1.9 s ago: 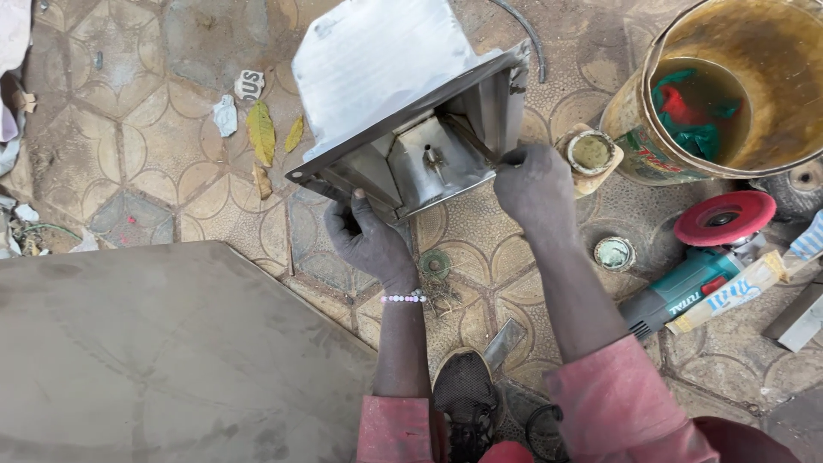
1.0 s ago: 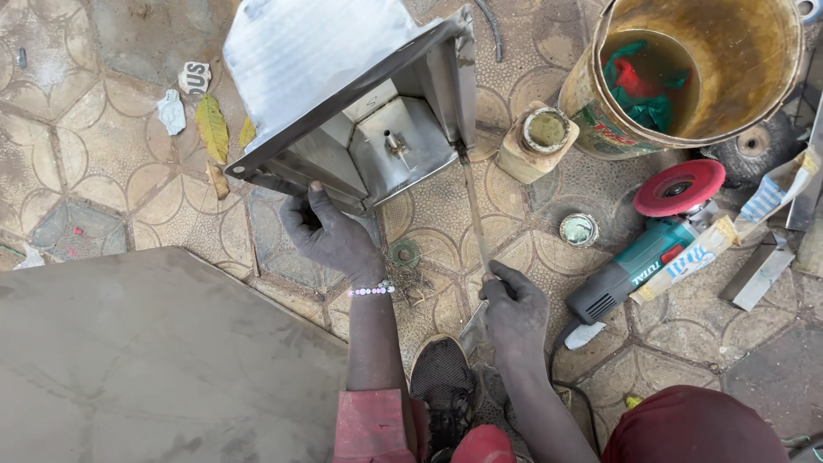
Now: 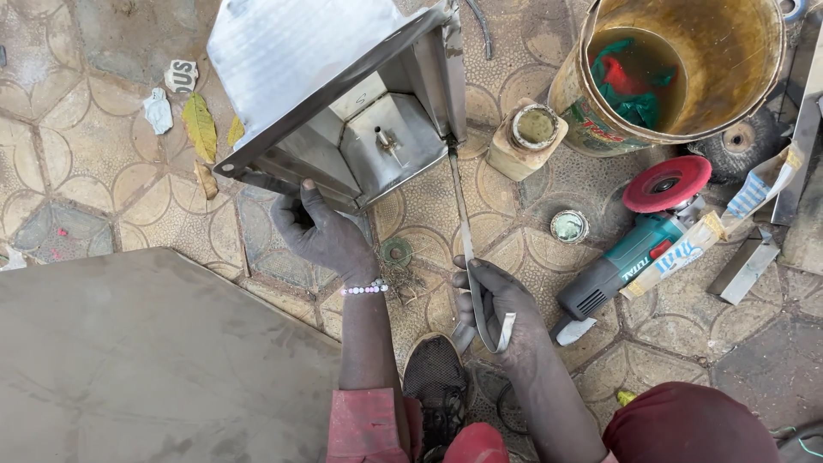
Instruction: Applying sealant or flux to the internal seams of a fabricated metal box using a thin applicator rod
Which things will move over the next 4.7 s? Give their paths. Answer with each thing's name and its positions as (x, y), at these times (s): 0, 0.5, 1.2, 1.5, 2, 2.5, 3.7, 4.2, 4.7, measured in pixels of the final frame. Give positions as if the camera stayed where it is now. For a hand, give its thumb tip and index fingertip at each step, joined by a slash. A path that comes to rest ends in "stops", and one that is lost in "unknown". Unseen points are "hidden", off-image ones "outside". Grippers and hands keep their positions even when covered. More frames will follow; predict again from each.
thin metal applicator rod: (467, 242) (464, 239) (463, 241) (461, 240) (464, 240) (482, 230) (441, 176) (623, 248) hidden
left hand: (306, 182)/(293, 190) (306, 183)/(292, 190) (305, 182)/(293, 189) (307, 182)/(294, 189) (307, 182)/(293, 189) (306, 181)/(292, 188) (310, 182)/(292, 189) (318, 192)/(296, 197) (565, 188)/(483, 138)
right hand: (468, 266)/(455, 264) (468, 265)/(454, 262) (465, 270)/(453, 267) (463, 265)/(451, 264) (468, 268)/(455, 266) (490, 262)/(484, 257) (451, 197)/(439, 200) (716, 322)/(693, 308) unknown

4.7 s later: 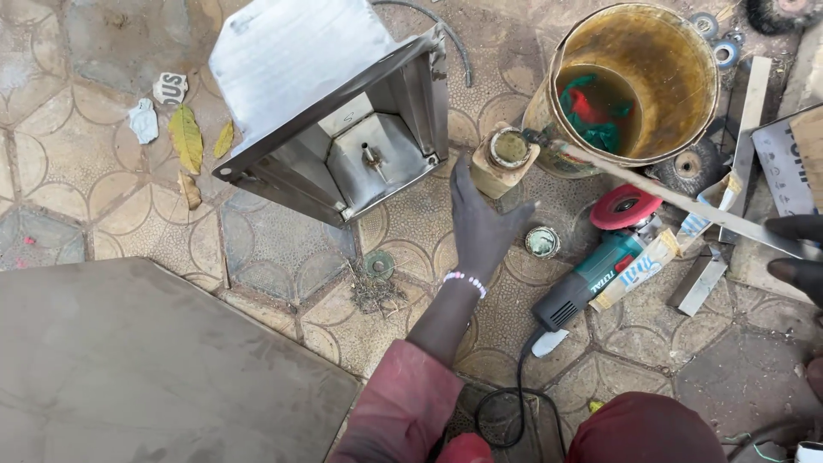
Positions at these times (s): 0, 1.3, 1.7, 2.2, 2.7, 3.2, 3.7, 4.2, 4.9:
thin metal applicator rod: hidden (560, 207) (623, 244) (474, 281) (466, 276) (466, 262) (467, 261) (479, 325) (455, 253)
small square plastic bottle: (504, 162) (502, 189) (479, 177) (486, 179) (486, 179) (486, 179) (486, 179) (486, 179) (536, 181)
left hand: (534, 202)/(459, 154) (532, 211)/(490, 176) (504, 196)/(454, 163) (355, 238)/(310, 237) (442, 280)/(436, 264) (415, 281)/(406, 265) (409, 279)/(396, 264) (520, 220)/(459, 141) (546, 211)/(502, 152)

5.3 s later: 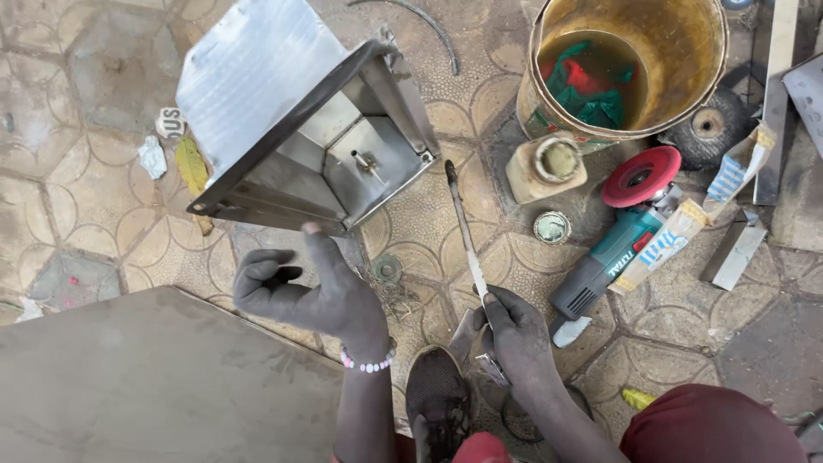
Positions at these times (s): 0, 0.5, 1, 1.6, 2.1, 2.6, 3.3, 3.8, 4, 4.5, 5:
stainless steel box: (309, 118) (311, 109) (301, 88) (301, 90) (300, 90) (299, 91) (305, 98) (305, 99) (309, 102) (319, 101) (318, 104)
thin metal applicator rod: (473, 264) (469, 257) (468, 249) (447, 241) (449, 237) (447, 237) (449, 234) (453, 235) (450, 235) (451, 227) (437, 189)
left hand: (343, 208)/(313, 229) (279, 171)/(263, 175) (273, 153)/(263, 155) (277, 152)/(257, 157) (278, 153)/(260, 159) (277, 156)/(276, 161) (286, 152)/(270, 159) (288, 158)/(277, 165) (292, 162)/(279, 169) (306, 163)/(298, 171) (306, 169)/(297, 176)
right hand: (488, 298)/(472, 311) (483, 295)/(467, 291) (475, 283)/(462, 303) (458, 269)/(438, 285) (460, 267)/(440, 284) (455, 275)/(441, 291) (455, 255)/(437, 247) (460, 259)/(443, 251) (459, 259)/(443, 252) (462, 246)/(449, 242) (449, 208)/(435, 207)

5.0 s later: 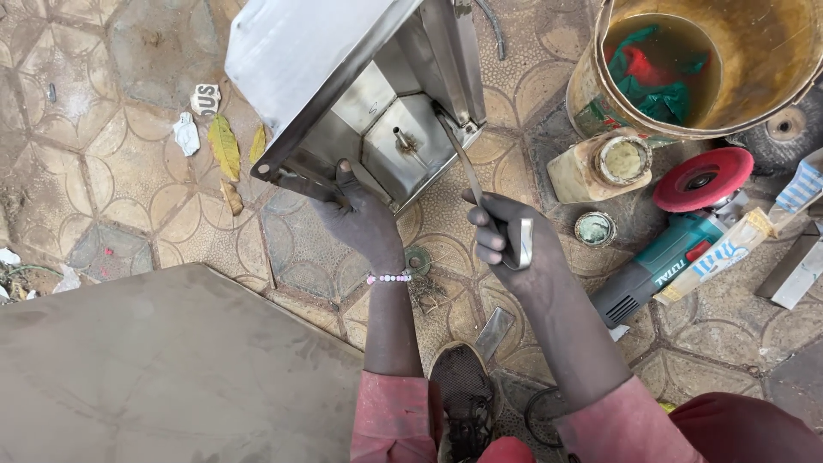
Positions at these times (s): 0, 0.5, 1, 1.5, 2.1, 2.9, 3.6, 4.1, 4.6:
thin metal applicator rod: (476, 188) (460, 154) (469, 167) (463, 168) (461, 165) (462, 192) (446, 165) (462, 209) (409, 187)
right hand: (488, 208)/(472, 206) (469, 168)/(459, 168) (477, 181)/(464, 181) (467, 180)/(459, 180) (474, 182)/(462, 180) (477, 215)/(467, 211) (464, 174)/(454, 177) (477, 238)/(464, 244) (414, 226)/(405, 229)

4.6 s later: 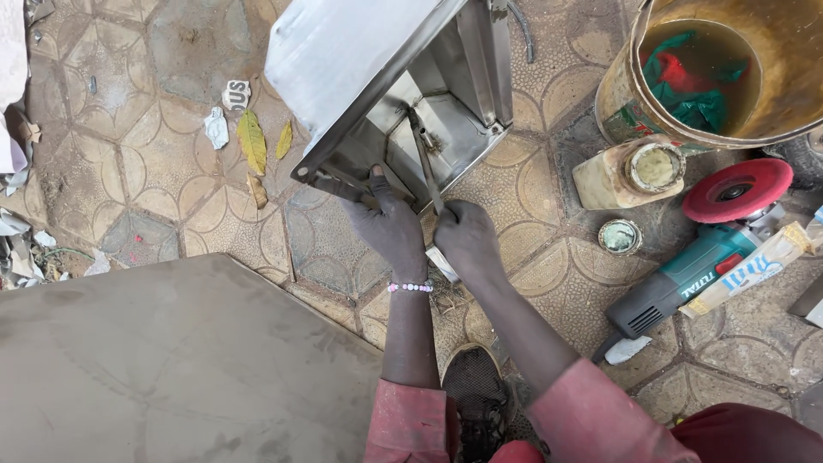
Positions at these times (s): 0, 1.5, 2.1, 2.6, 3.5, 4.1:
thin metal applicator rod: (432, 188) (442, 191) (499, 245) (495, 262) (504, 214) (509, 220)
left hand: (371, 170)/(356, 170) (373, 170)/(355, 167) (382, 174)/(357, 172) (378, 178)/(360, 178) (377, 184)/(369, 185) (377, 183)/(367, 183)
right hand: (436, 226)/(426, 229) (476, 230)/(472, 230) (527, 278)/(519, 283) (527, 294)/(511, 289) (521, 247)/(511, 236) (525, 250)/(516, 237)

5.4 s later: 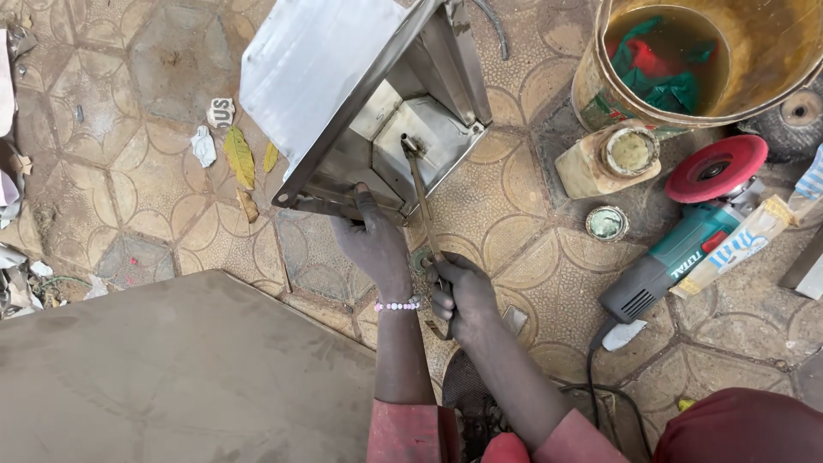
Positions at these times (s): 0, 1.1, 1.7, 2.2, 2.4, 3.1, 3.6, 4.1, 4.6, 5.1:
stainless steel box: (366, 100) (360, 106) (359, 106) (359, 106) (359, 106) (359, 106) (359, 106) (354, 100) (353, 122) (353, 125)
thin metal applicator rod: (431, 234) (493, 197) (523, 167) (679, 198) (756, 214) (704, 213) (620, 261) (516, 235) (484, 211) (488, 197)
small square plastic bottle: (608, 159) (608, 159) (608, 159) (610, 164) (597, 168) (571, 162) (538, 155) stops
left hand: (359, 187)/(351, 188) (356, 189)/(349, 191) (419, 214)/(389, 221) (613, 205)/(569, 139) (603, 201)/(568, 144) (572, 196)/(533, 143) (467, 229)/(423, 212) (356, 202)/(345, 188) (336, 206)/(309, 180) (334, 206)/(314, 179)
right hand: (436, 256)/(429, 255) (519, 227)/(516, 225) (572, 194)/(568, 195) unknown

